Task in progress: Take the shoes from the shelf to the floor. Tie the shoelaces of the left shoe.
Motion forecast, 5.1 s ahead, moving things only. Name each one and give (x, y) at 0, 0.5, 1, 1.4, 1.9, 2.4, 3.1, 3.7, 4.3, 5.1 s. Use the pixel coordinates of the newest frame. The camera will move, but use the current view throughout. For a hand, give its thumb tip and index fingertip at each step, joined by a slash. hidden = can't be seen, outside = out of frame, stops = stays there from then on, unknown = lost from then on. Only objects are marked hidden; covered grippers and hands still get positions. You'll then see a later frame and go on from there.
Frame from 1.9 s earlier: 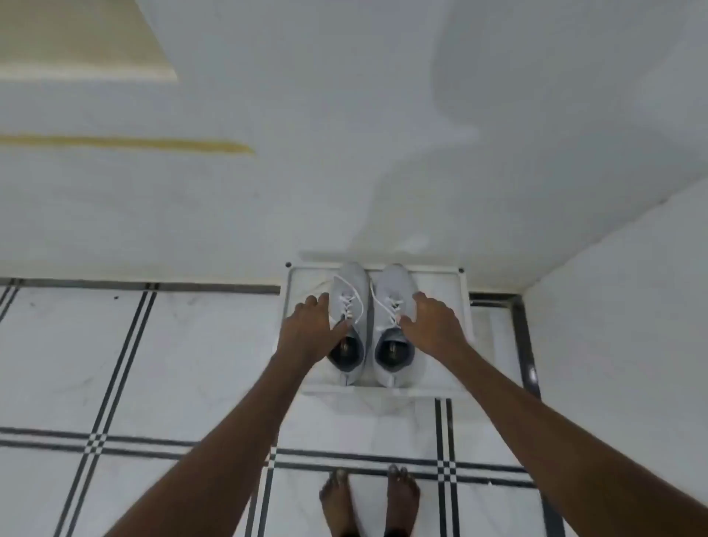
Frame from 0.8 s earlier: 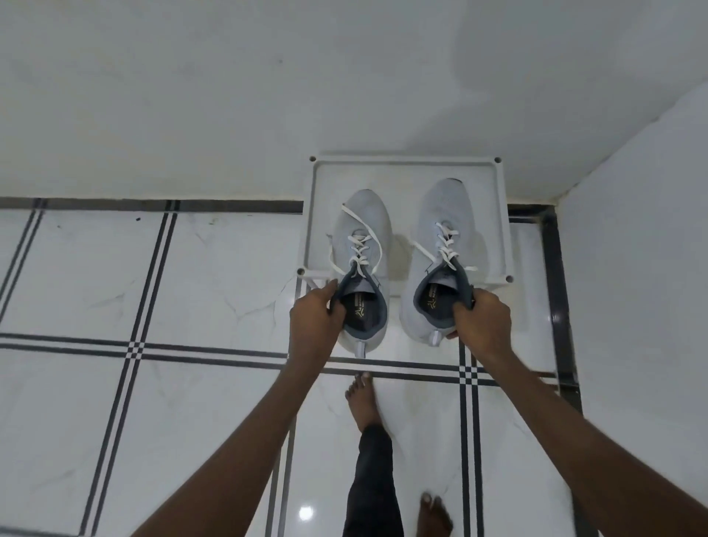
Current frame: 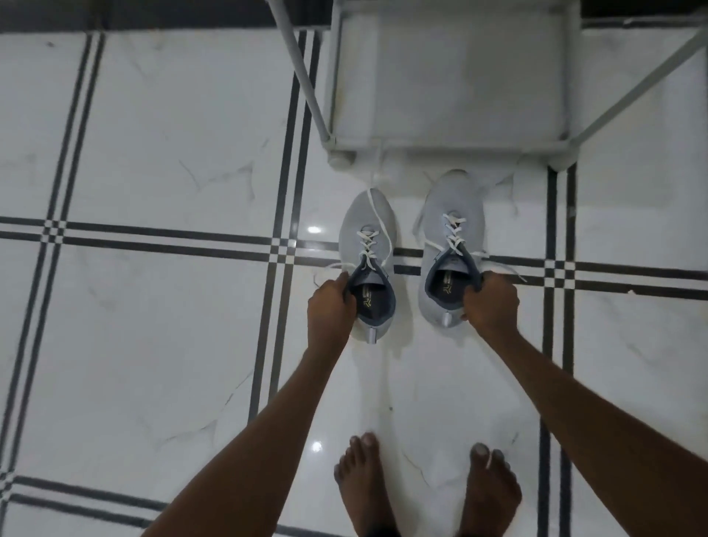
gray sneaker with white laces: (368, 264) (349, 275) (342, 273) (341, 275) (333, 270) (327, 263) (322, 259) (324, 259) (330, 248) (331, 260)
gray sneaker with white laces: (451, 249) (437, 249) (429, 262) stops
left hand: (341, 295)/(351, 287) (332, 301)/(328, 286) (324, 269)/(325, 247) (338, 266)/(329, 258) (295, 270)/(295, 276) (295, 231)/(306, 227) (326, 233)/(331, 236) (312, 225)/(316, 218) (280, 259)/(280, 265) (297, 268)/(307, 269)
right hand: (469, 293)/(470, 297) (419, 279)/(437, 251) (353, 264)/(357, 259) (355, 265)/(355, 268) (378, 269)/(374, 266) (360, 229)/(351, 231) (315, 199)/(309, 202) (321, 226)/(311, 227) (400, 223)/(399, 210) (355, 258)/(349, 260)

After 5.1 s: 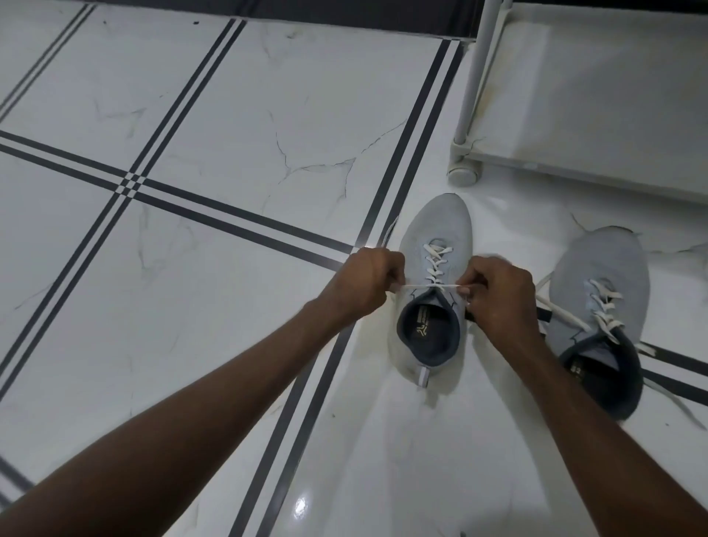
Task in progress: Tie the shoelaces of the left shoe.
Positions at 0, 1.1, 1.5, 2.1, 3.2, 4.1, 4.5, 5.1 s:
gray sneaker with white laces: (433, 286) (427, 289) (428, 290) (428, 289) (430, 291) (426, 296) (424, 295) (415, 294)
left hand: (383, 284)/(398, 289) (416, 241)/(420, 246) (426, 259)/(431, 257) (429, 261)/(429, 273) (377, 287)/(368, 291) (368, 293)/(372, 309) (353, 300)/(353, 319) (400, 303)/(388, 289)
right hand: (466, 291)/(461, 292) (440, 253)/(437, 251) (442, 261)/(431, 241) (442, 272)/(448, 252) (482, 300)/(474, 300) (470, 291)/(473, 310) (468, 297)/(465, 309) (428, 298)/(431, 292)

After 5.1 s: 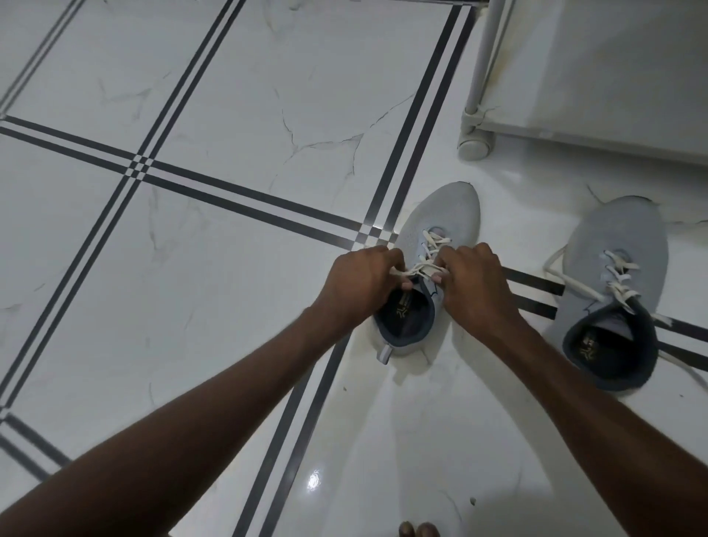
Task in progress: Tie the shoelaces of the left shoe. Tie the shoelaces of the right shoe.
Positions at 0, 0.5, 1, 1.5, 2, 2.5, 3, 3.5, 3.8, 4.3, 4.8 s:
gray sneaker with white laces: (425, 269) (420, 275) (409, 276) stops
gray sneaker with white laces: (615, 296) (615, 296) (615, 296) (633, 307) (655, 311) (618, 306) (623, 303) (632, 304) stops
left hand: (410, 277)/(398, 264) (394, 270)/(380, 282) (396, 242)/(379, 248) (589, 299)/(608, 274) (597, 293)/(586, 293) (518, 281)/(513, 292) (569, 264)/(517, 289) (607, 219)/(610, 239) (654, 247)/(658, 264) (622, 240)/(623, 245) (623, 219)/(615, 218)
right hand: (439, 272)/(442, 266) (460, 277)/(455, 283) (488, 268)/(494, 244) (662, 315)/(645, 308) (689, 280)/outside outside (665, 300)/(690, 338) (703, 216)/(674, 227) (688, 198)/(666, 203) (644, 280)/(624, 266) (656, 244)/(652, 236)

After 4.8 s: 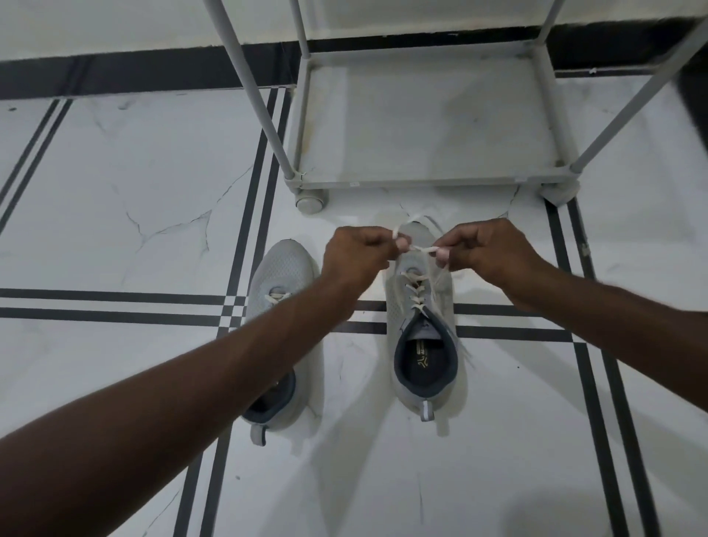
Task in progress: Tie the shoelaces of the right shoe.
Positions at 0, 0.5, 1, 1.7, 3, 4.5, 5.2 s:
gray sneaker with white laces: (421, 314) (419, 309) (421, 307) (423, 309) (426, 309) (430, 307) (431, 298)
left hand: (406, 244)/(404, 244) (399, 280)/(388, 254) (410, 301)/(405, 298) (379, 321)/(377, 321) (421, 283)/(428, 285) (425, 294)/(412, 288) (366, 300)/(367, 303)
right hand: (437, 256)/(434, 250) (472, 286)/(460, 267) (440, 307)/(430, 298) (460, 312)/(459, 316) (433, 282)/(422, 268) (433, 292)/(426, 294) (464, 303)/(468, 305)

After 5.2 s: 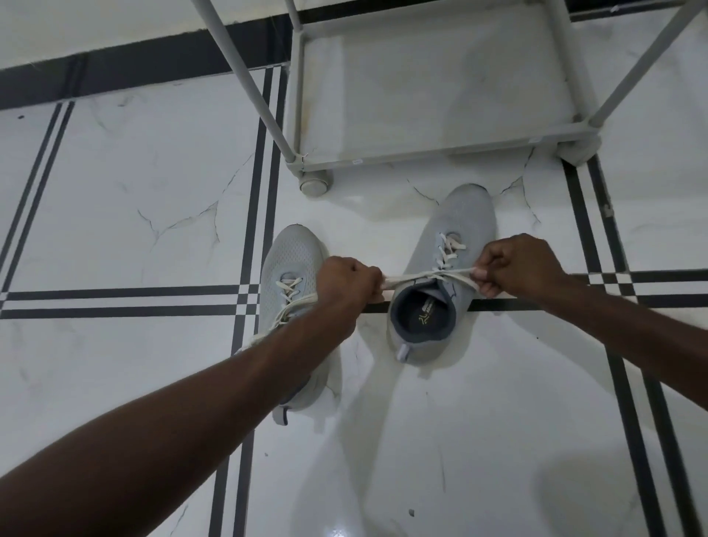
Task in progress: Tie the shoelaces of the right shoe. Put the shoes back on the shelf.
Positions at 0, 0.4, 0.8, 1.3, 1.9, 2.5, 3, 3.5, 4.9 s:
gray sneaker with white laces: (290, 321) (290, 321) (290, 321) (290, 321) (290, 321) (290, 321) (290, 321) (290, 321) outside
gray sneaker with white laces: (441, 273) (442, 272) (441, 274) (444, 284) (445, 284) (444, 291) (441, 297) (439, 301) (343, 90)
left hand: (375, 280)/(376, 283) (399, 272)/(405, 269) (380, 274)/(389, 277) (377, 299)/(372, 305) (406, 284)/(409, 276) (411, 282)/(402, 281) (404, 303)/(395, 307) (356, 288)/(330, 245) outside
right hand: (477, 276)/(481, 278) (469, 269)/(471, 272) (473, 271)/(470, 279) (478, 288)/(474, 293) (465, 289)/(458, 283) (459, 290)/(461, 301) (446, 295)/(462, 304) (470, 296)/(494, 311) (423, 143)/(414, 59)

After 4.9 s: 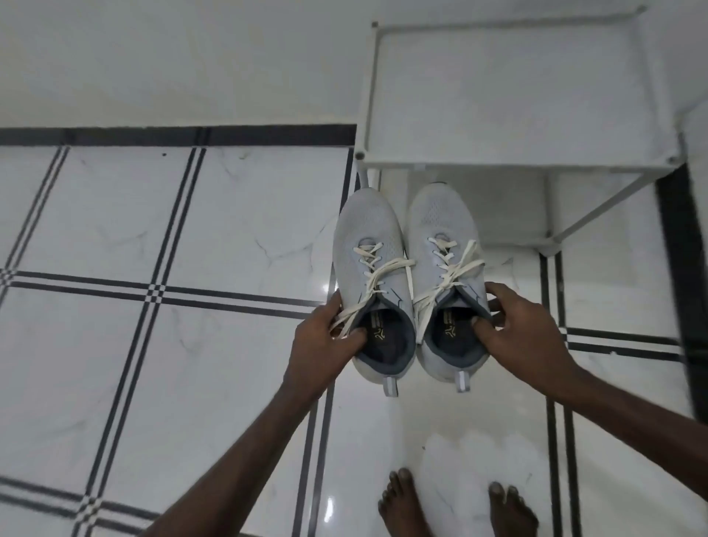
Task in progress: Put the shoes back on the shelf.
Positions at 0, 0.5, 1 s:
gray sneaker with white laces: (374, 288) outside outside
gray sneaker with white laces: (448, 283) outside outside
left hand: (361, 335)/(360, 310) outside outside
right hand: (473, 320)/(472, 291) outside outside

